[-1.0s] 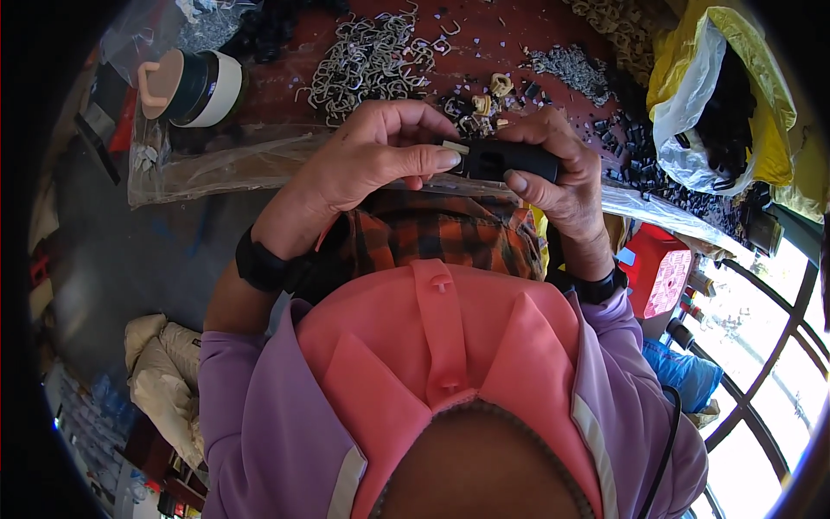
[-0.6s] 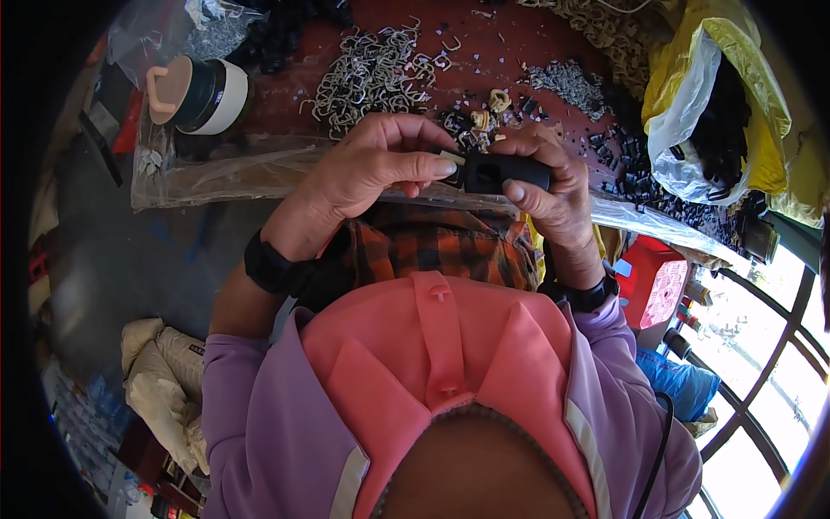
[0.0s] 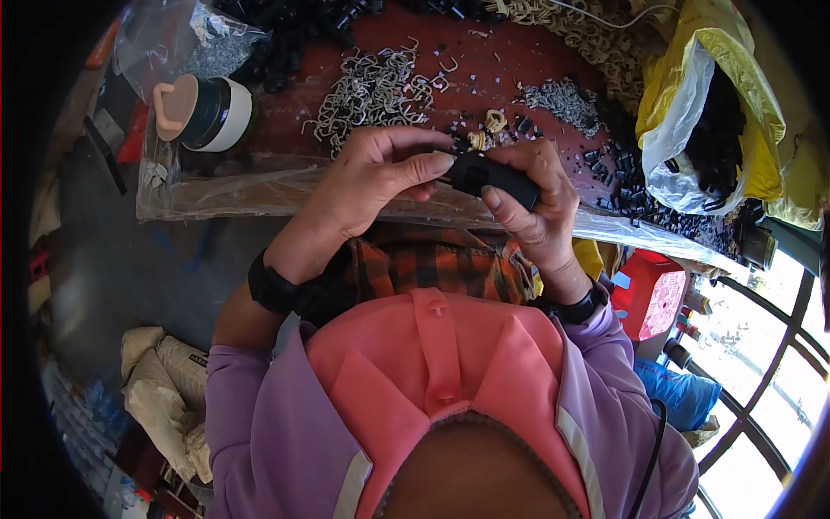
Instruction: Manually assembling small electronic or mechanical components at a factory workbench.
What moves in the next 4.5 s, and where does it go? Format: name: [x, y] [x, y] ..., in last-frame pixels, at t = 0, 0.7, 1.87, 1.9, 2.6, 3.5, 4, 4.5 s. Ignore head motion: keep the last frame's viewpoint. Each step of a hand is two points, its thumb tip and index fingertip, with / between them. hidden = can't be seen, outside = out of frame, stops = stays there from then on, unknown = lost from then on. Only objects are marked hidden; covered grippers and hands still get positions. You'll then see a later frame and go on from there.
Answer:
black plastic cylindrical part: hidden hidden hidden hidden [381, 55] [398, 117] [409, 128] [454, 142]
left hand: [450, 161]/[454, 149] [461, 176]/[455, 132] [357, 58]/[347, 22] [348, 47]/[338, 14] [375, 57]/[363, 53] [377, 109]/[410, 128] [386, 119]/[419, 135] [482, 158]/[480, 150]
right hand: [481, 198]/[495, 159] [477, 195]/[488, 146] [609, 256]/[614, 255] [612, 251]/[616, 251] [544, 174]/[548, 167] [550, 127]/[553, 122] [539, 116]/[542, 109] [512, 140]/[503, 123]

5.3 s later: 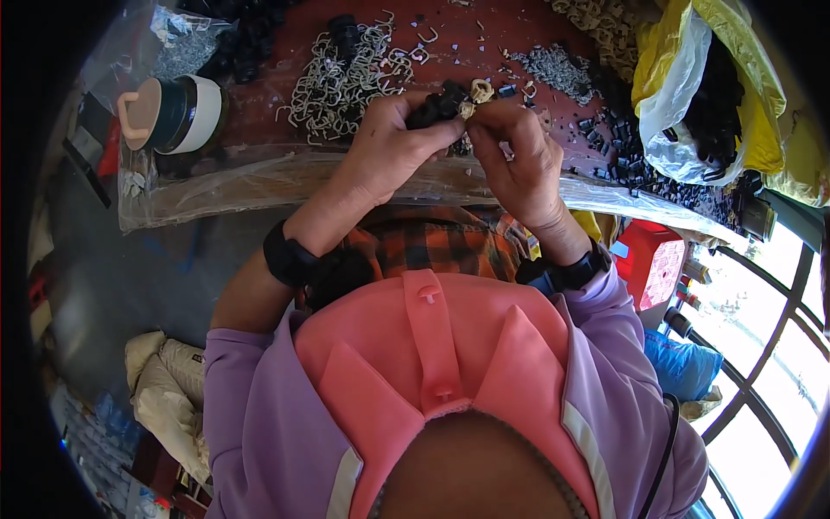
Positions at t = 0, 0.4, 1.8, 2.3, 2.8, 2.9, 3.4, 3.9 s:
black plastic cylindrical part: [437, 106] [440, 106] [436, 139] [412, 126] [408, 120] [412, 119] [419, 154] [403, 133]
left hand: [462, 124]/[459, 125] [467, 123]/[461, 125] [415, 144]/[434, 144] [386, 135]/[404, 133] [381, 123]/[402, 122] [381, 124]/[403, 123] [396, 146]/[415, 155] [373, 132]/[398, 131]
right hand: [476, 128]/[485, 113] [481, 132]/[479, 125] [465, 154]/[466, 141] [463, 125]/[461, 114] [458, 139]/[455, 117] [448, 158]/[442, 133] [437, 197]/[421, 169] [464, 144]/[460, 126]

